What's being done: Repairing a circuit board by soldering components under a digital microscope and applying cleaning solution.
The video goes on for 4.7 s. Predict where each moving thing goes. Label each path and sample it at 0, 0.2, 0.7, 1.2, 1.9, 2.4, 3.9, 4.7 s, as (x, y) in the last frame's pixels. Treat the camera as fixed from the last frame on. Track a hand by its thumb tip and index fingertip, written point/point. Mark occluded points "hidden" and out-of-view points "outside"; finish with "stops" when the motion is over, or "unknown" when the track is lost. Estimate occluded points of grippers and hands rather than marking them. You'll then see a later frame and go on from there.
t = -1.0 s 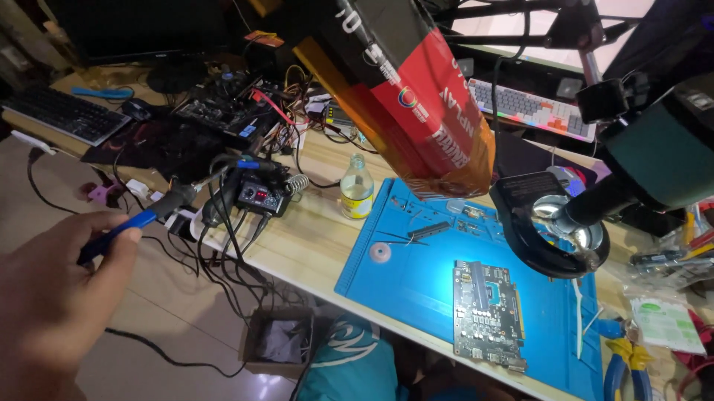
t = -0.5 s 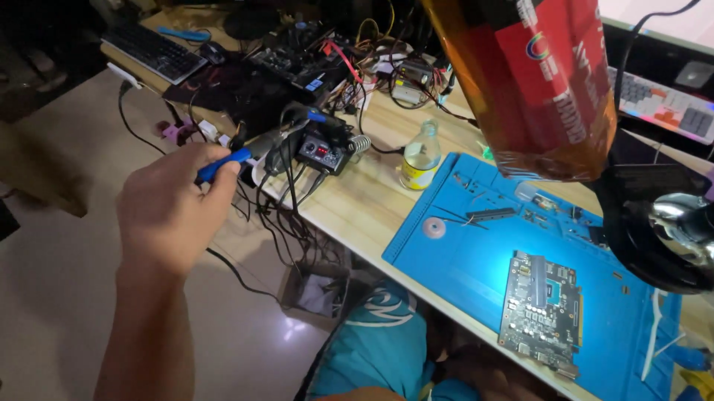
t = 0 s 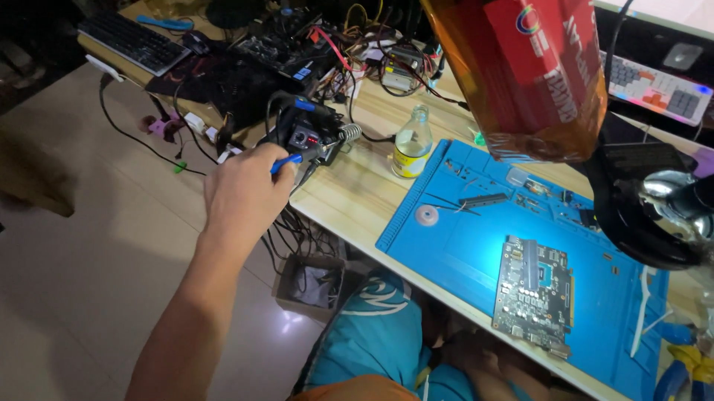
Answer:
blue-handled soldering iron: (297, 158) (313, 151) (329, 145) stops
clear bottle with yellow label: (412, 145) (412, 145) (412, 145) (412, 145) (415, 143) (411, 154) (482, 259) (481, 260)
cotton swab: hidden hidden hidden hidden hidden hidden (560, 285) (535, 281)
left hand: (286, 165)/(282, 161) (302, 158)/(297, 151) (311, 148)/(308, 140) (355, 204)/(360, 186) (433, 173)/(398, 127) (439, 176)/(409, 140) (473, 265)/(497, 233) (436, 241)/(484, 232)
right hand: outside/(460, 372) (433, 345)/(449, 338) (433, 385)/(436, 374) (665, 348)/(653, 339) (658, 337)/(658, 325) (662, 330)/(655, 327) (590, 300)/(575, 293) (534, 288)/(539, 288)

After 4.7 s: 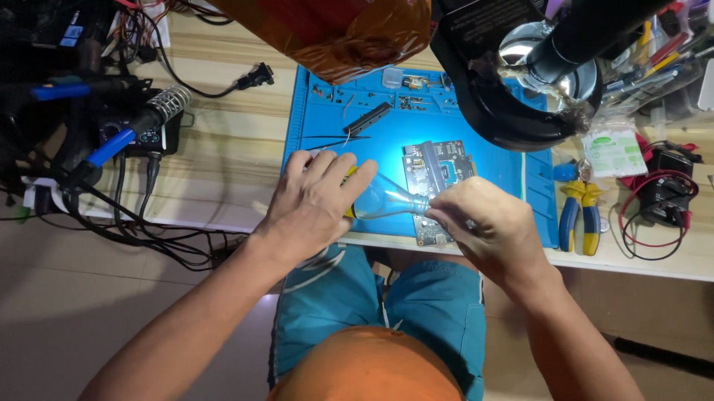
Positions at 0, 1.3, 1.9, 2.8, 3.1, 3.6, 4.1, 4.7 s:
clear bottle with yellow label: (377, 196) (358, 180) (341, 188) stops
cotton swab: (428, 206) (455, 177) (438, 176) (436, 185) (435, 182) (437, 176) stops
left hand: (321, 199)/(363, 170) (357, 205)/(347, 152) (365, 212)/(329, 161) (362, 210)/(325, 158) stops
right hand: (430, 214)/(434, 211) (480, 188)/(469, 179) (451, 183)/(447, 180) (449, 187)/(452, 199) (447, 192)/(446, 197) (450, 191)/(450, 196) (446, 187)/(445, 191) (448, 188)/(450, 197)

